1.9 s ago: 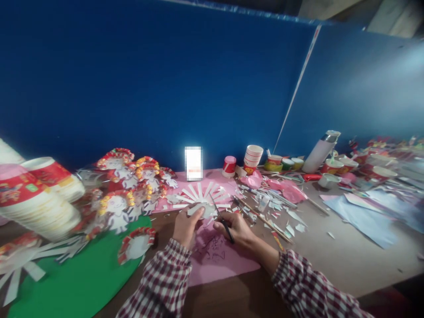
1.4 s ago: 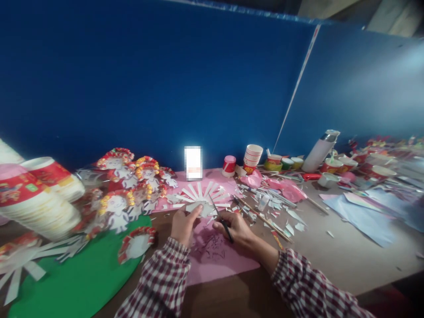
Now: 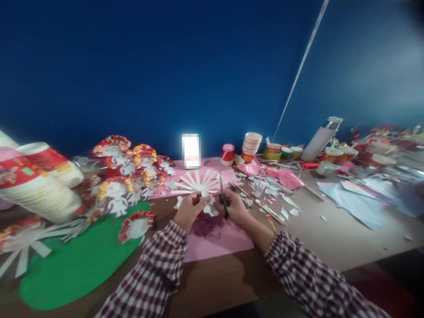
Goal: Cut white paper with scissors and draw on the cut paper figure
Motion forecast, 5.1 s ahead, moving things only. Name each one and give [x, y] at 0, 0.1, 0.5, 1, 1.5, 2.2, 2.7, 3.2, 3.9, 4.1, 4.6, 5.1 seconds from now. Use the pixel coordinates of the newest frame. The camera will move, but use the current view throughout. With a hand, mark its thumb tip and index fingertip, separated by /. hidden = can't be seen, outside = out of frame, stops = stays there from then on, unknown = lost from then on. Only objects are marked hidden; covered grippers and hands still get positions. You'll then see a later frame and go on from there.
black-handled scissors: [223, 198] [225, 196] [227, 195] [226, 196] [224, 198] [217, 211] [217, 213] [214, 211] stops
white paper figure cutout: [209, 203] [210, 197] [212, 196] [210, 196] [202, 192] [191, 184] [194, 185] [197, 186] stops
left hand: [212, 199]/[211, 198] [214, 201]/[212, 195] [216, 208]/[214, 199] [214, 204]/[212, 200] [203, 196]/[202, 192] [193, 189]/[190, 191] [196, 190]/[194, 189] [199, 192]/[195, 194] [200, 193]/[196, 196] [200, 193]/[197, 195] stops
right hand: [214, 205]/[215, 198] [216, 201]/[217, 194] [218, 200]/[219, 192] [216, 202]/[217, 192] [214, 202]/[215, 196] [209, 217]/[210, 212] [208, 222]/[210, 217] [207, 222]/[207, 218] [208, 221]/[210, 219] [207, 221]/[210, 219] [207, 221]/[211, 221] [207, 220]/[212, 221]

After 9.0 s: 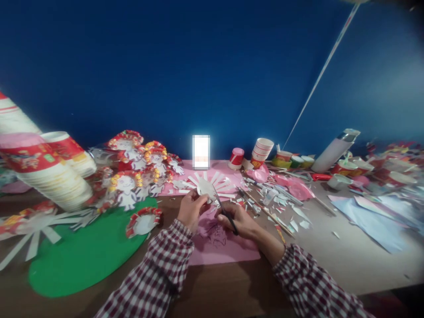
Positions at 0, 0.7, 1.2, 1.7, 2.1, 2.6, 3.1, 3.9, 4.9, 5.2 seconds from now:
black-handled scissors: [223, 212] [225, 215] [225, 216] [225, 215] [224, 216] [224, 215] [224, 216] [233, 204] [240, 196] [237, 200]
white paper figure cutout: [207, 189] [213, 189] [216, 191] [217, 193] [218, 194] [218, 193] [217, 193] [215, 190] [224, 195] [222, 197]
left hand: [209, 194]/[205, 193] [209, 195]/[207, 193] [212, 198]/[206, 196] [212, 198]/[207, 196] [212, 198]/[207, 196] [212, 198]/[207, 196] [212, 198]/[208, 196] [214, 197]/[209, 193] [224, 208]/[222, 205] [218, 200]/[217, 200]
right hand: [217, 219]/[218, 221] [219, 225]/[221, 225] [218, 225]/[221, 226] [219, 226]/[222, 227] [218, 226]/[223, 227] [218, 225]/[223, 227] [217, 224]/[223, 227] [222, 213]/[222, 202] [229, 202]/[232, 195] [227, 204]/[230, 196]

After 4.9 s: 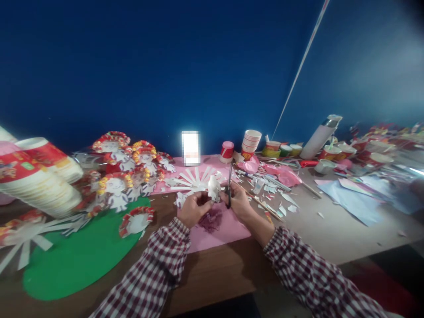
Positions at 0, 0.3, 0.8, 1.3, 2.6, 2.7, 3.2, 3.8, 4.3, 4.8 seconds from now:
black-handled scissors: [229, 188] [227, 192] [226, 191] [226, 191] [223, 195] [223, 194] [261, 228] [251, 220] [256, 219] [258, 220]
white paper figure cutout: [214, 188] [212, 190] [211, 191] [209, 192] [204, 196] [203, 195] [187, 217] [162, 252] [166, 255] [159, 251]
left hand: [214, 201]/[213, 198] [208, 194]/[207, 194] [207, 192]/[206, 190] [206, 193]/[205, 191] [204, 191]/[203, 190] [203, 191]/[203, 190] unknown
right hand: [219, 195]/[222, 187] [217, 196]/[220, 188] [215, 197]/[219, 189] [216, 197]/[217, 188] [213, 202]/[220, 193] [217, 201]/[223, 193] [250, 236]/[243, 205] [260, 224]/[258, 220] [263, 225]/[261, 217] [261, 218]/[263, 216]

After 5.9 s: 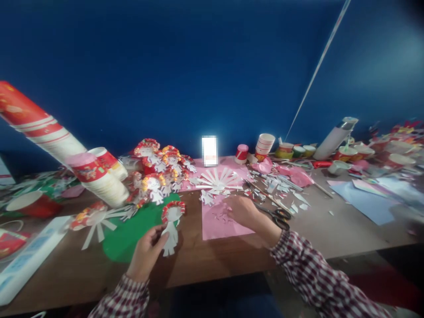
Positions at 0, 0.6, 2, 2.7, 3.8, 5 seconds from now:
white paper figure cutout: [170, 238] [177, 236] [174, 234] [192, 200] [200, 224] [216, 223]
round paper piece with red curled rim: [174, 212] [174, 212] [195, 195] [234, 211] [232, 183] [232, 183]
left hand: [169, 233]/[167, 225] [176, 231]/[175, 224] [173, 228]/[171, 220] [193, 197]/[193, 192] [203, 219]/[201, 211] [217, 219]/[216, 209]
right hand: [226, 209]/[225, 204] [232, 190]/[230, 187] [198, 190]/[198, 188] [236, 204]/[235, 200] [252, 183]/[251, 180] unknown

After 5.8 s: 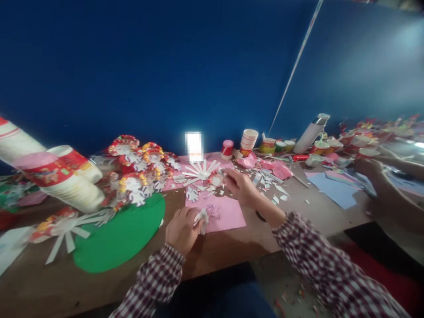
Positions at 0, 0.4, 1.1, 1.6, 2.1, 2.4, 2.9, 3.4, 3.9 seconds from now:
white paper figure cutout: [203, 220] [202, 220] [200, 219] [200, 219] [202, 221] [204, 212] [206, 205] [204, 204] [204, 210]
white marker pen: [227, 174] [218, 225] [220, 219] [221, 215] [233, 218] [240, 213] [226, 191] [228, 203] [227, 206]
left hand: [201, 219]/[200, 211] [211, 230]/[217, 220] [201, 289]/[192, 302] [185, 204]/[183, 198] [198, 228]/[203, 222] [207, 225]/[211, 219] [211, 221]/[215, 215] [211, 220]/[213, 215] [206, 213]/[199, 204]
right hand: [225, 179]/[220, 173] [219, 231]/[217, 226] unknown

